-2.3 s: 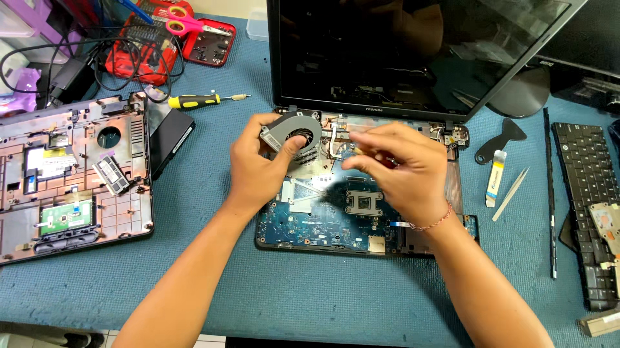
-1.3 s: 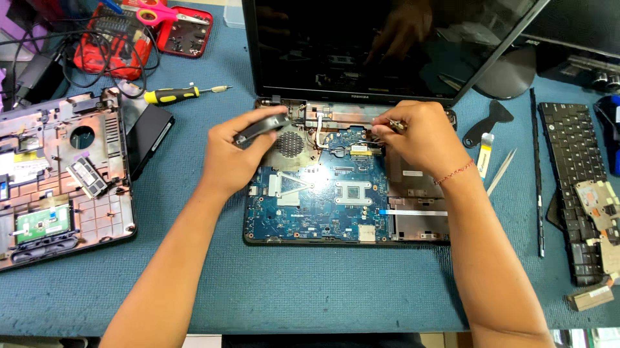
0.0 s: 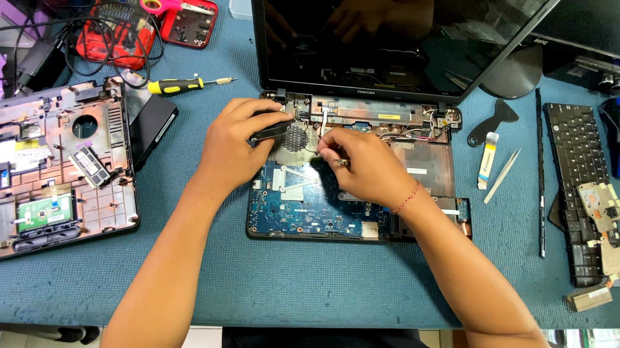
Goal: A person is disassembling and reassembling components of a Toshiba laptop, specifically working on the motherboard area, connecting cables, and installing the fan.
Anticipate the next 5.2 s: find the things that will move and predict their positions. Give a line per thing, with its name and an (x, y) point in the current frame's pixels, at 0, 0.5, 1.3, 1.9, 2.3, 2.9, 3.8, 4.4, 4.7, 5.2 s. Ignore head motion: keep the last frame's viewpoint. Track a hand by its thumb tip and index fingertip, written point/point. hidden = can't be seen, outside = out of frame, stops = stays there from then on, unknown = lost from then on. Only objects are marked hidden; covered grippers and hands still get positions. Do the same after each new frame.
black laptop cooling fan: (272, 130) (287, 135) (295, 146) (302, 147) (295, 140) (295, 138) (289, 140) (294, 142) (295, 144) (300, 143)
black-handled metal screwdriver: (344, 162) (385, 121) (404, 111) (402, 111) (402, 112) (404, 111) (405, 112) (405, 111) (404, 111) (383, 131)
thin black wire: (316, 148) (334, 100) (344, 98) (341, 99) (342, 100) (343, 99) (343, 100) (343, 100) (343, 100) (339, 116)
left hand: (271, 132)/(289, 120) (285, 138)/(298, 120) (291, 162)/(303, 116) (290, 159)/(315, 124) (285, 160)/(302, 109) (297, 161)/(297, 108) (293, 161)/(294, 103) (294, 158)/(302, 115) (292, 158)/(306, 121) (323, 131)/(315, 94)
right hand: (326, 154)/(325, 154) (371, 99)/(367, 101) (391, 87)/(387, 88) (388, 88)/(385, 90) (388, 89)/(385, 90) (389, 89)/(386, 89) (389, 90)/(384, 90) (391, 92)/(388, 92) (389, 93)/(385, 92) (365, 109)/(363, 109)

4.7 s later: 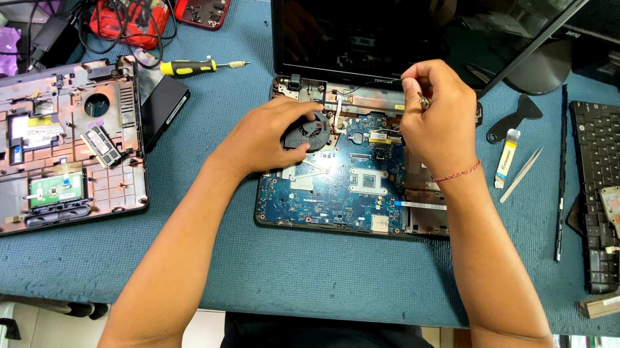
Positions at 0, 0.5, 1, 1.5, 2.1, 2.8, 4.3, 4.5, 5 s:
black-handled metal screwdriver: (424, 102) (402, 122) (375, 130) (361, 133) (356, 138) (372, 125) (357, 133) stops
thin black wire: (360, 87) (356, 104) (319, 113) (327, 141) (329, 145) hidden (331, 137) stops
left hand: (304, 146)/(321, 109) (338, 119)/(332, 80) (327, 102)/(327, 98) (329, 130)/(329, 123) (333, 131)/(335, 125) (336, 127)/(331, 132) (332, 130)/(335, 124) (334, 131)/(333, 127) (332, 131)/(333, 120)
right hand: (410, 81)/(406, 81) (384, 98)/(381, 97) (357, 122)/(354, 115) (348, 128)/(346, 122) (347, 141)/(345, 136) (353, 132)/(354, 121) (347, 129)/(346, 126) (345, 126)/(348, 125) (354, 123)/(355, 118)

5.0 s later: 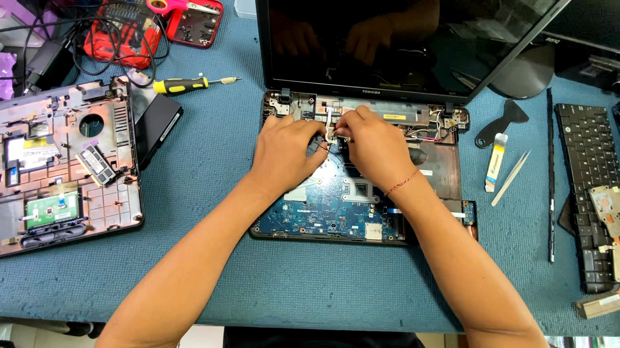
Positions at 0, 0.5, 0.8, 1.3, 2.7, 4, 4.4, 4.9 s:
black-handled metal screwdriver: (349, 141) (355, 143) (351, 142) (354, 136) hidden (360, 143) (362, 146) (364, 146)
thin black wire: (325, 149) (307, 158) (337, 157) stops
left hand: (323, 142)/(322, 131) (308, 155)/(306, 128) (307, 156)/(307, 127) (327, 177)/(332, 136) (330, 126)/(324, 132) (330, 129)/(323, 132) (330, 132)/(329, 133) (331, 127)/(323, 134)
right hand: (344, 133)/(345, 129) (349, 143)/(349, 137) (344, 140)/(345, 135) (348, 133)/(347, 129) (360, 108)/(372, 103) (350, 143)/(347, 137) (348, 150)/(339, 139) (355, 148)/(342, 137)

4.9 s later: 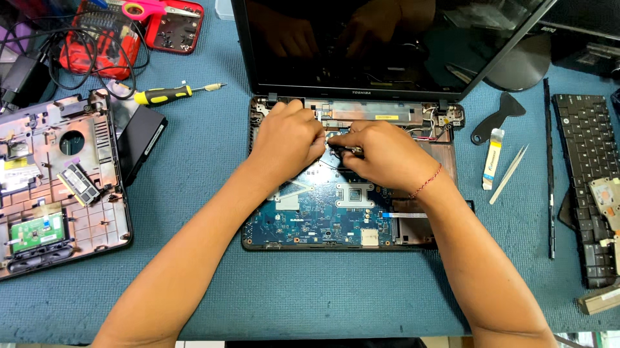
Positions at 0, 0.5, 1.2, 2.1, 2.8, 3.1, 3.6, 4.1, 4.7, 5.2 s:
black-handled metal screwdriver: (356, 151) (358, 148) (347, 156) (364, 136) (348, 99) (350, 108) (344, 113) (337, 111) (344, 104) (351, 99)
thin black wire: (329, 165) (329, 165) (322, 156) (321, 127) (302, 94) (303, 97) (303, 98) (297, 106) (300, 101) (304, 101)
left hand: (322, 132)/(314, 140) (317, 133)/(315, 130) (272, 166)/(271, 131) (265, 113)/(274, 98) (285, 105)/(281, 102) (285, 99)/(275, 108) (283, 98)/(276, 107) (281, 107)/(279, 104) (284, 108)/(285, 108) (285, 112)/(285, 105)
right hand: (347, 153)/(334, 142) (346, 154)/(335, 146) (334, 161)/(334, 158) (347, 129)/(343, 124) (323, 87)/(325, 84) (328, 95)/(329, 93) (323, 96)/(323, 94) (309, 101)/(316, 101) (307, 93)/(319, 94) (311, 86)/(324, 90)

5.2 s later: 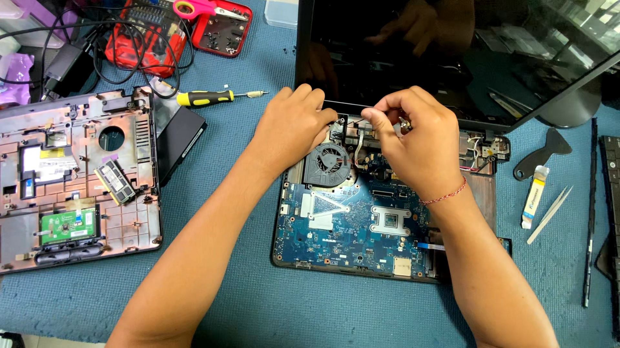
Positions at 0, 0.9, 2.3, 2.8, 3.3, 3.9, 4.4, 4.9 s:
black-handled metal screwdriver: (405, 126) (395, 129) (402, 129) (390, 134) (384, 136) (386, 136) (392, 138) (398, 140)
thin black wire: (351, 120) (345, 123) (348, 135) stops
left hand: (325, 126)/(326, 120) (323, 127)/(328, 110) (321, 131)/(319, 132) (317, 135)/(318, 139) (315, 136)/(323, 140) (314, 137)/(329, 142) (327, 169)/(320, 140) (330, 148)/(334, 124)
right hand: (364, 108)/(378, 113) (360, 120)/(370, 121) (369, 123)/(376, 125) (373, 133)/(377, 130) (373, 128)/(376, 125) (374, 129)/(378, 127) (373, 127)/(379, 128) (361, 135)/(371, 132)

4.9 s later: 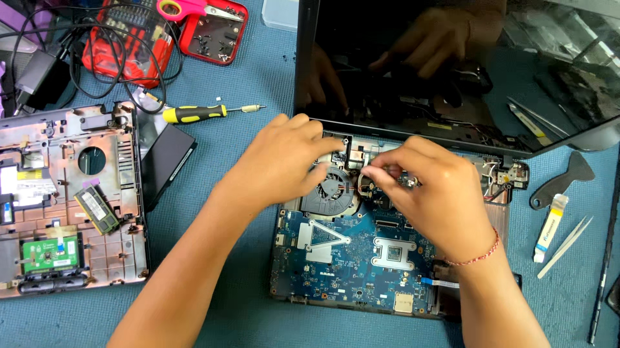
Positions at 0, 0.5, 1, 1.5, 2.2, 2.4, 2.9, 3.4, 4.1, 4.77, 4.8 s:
black-handled metal screwdriver: (409, 180) (402, 194) (435, 184) (418, 185) (421, 182) (422, 182) (424, 182) (421, 181) stops
left hand: (331, 173)/(338, 145) (323, 149)/(331, 148) (340, 213)/(326, 164) (346, 192)/(333, 158) (347, 201)/(328, 162) (347, 200)/(327, 161) (347, 197)/(330, 164) (345, 195)/(325, 156) (344, 195)/(328, 153) (348, 190)/(329, 151) (348, 189)/(328, 151)
right hand: (367, 170)/(378, 168) (408, 186)/(376, 159) (385, 164)/(399, 169) (374, 174)/(360, 170) (370, 169)/(366, 169) (370, 170)/(370, 169) (368, 167)/(371, 167) (363, 165)/(366, 166) (368, 159)/(370, 156) (366, 163)/(367, 160) (366, 163)/(366, 160)

